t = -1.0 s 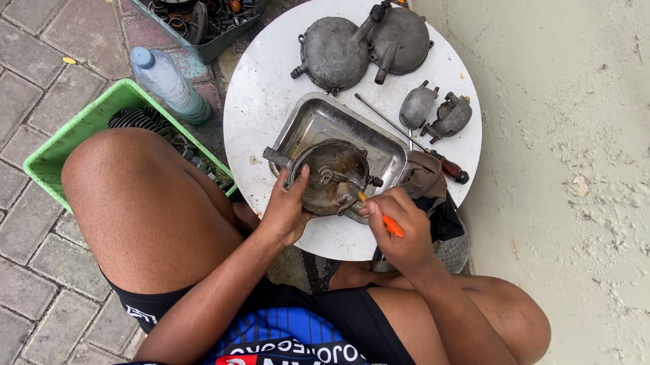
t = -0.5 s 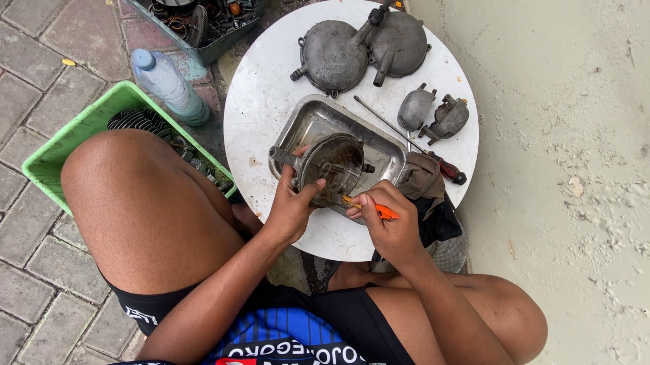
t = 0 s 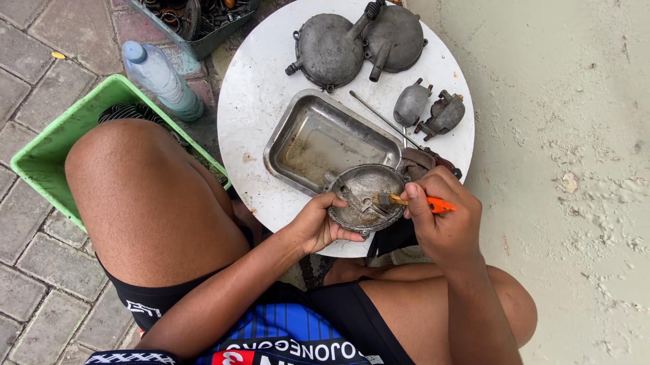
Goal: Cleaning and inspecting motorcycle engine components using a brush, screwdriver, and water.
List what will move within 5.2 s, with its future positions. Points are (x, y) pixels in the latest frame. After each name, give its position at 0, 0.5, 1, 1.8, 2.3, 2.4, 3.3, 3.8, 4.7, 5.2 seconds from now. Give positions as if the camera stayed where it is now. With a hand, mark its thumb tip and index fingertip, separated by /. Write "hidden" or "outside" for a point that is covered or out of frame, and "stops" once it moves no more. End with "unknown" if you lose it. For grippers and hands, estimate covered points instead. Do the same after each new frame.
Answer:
round metal engine cover: (367, 199) (375, 210) (372, 212) (353, 202) (338, 190) (335, 187) (342, 198) (332, 187) (332, 181) (336, 190)
orange-handled brush: (411, 203) (387, 180) (373, 177) (384, 170) (381, 177) (382, 178) (386, 199) (370, 217) (376, 191) (362, 196)
left hand: (346, 203)/(358, 197) (350, 212)/(369, 211) (349, 215)/(369, 212) (315, 166)/(352, 174) (303, 157)/(344, 162) (300, 157)/(345, 161) (306, 164)/(361, 185) (295, 158)/(355, 177) (307, 165)/(343, 161) (294, 161)/(351, 176)
right hand: (410, 181)/(403, 201) (373, 164)/(383, 187) (360, 160)/(366, 182) (384, 146)/(379, 170) (383, 157)/(373, 174) (381, 159)/(373, 175) (383, 189)/(367, 197) (366, 203)/(352, 217) (363, 177)/(366, 197) (355, 188)/(345, 192)

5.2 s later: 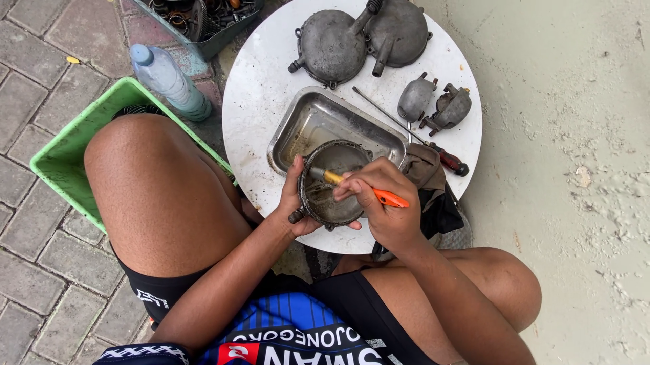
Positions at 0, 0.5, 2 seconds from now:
round metal engine cover: (336, 184) (343, 188) (335, 166)
orange-handled brush: (360, 188) (384, 191) (355, 215)
left hand: (294, 154)/(352, 169) (304, 156)/(361, 171) (300, 133)/(349, 150)
right hand: (352, 180)/(343, 184) (380, 189)/(368, 189) (345, 209)/(345, 213)

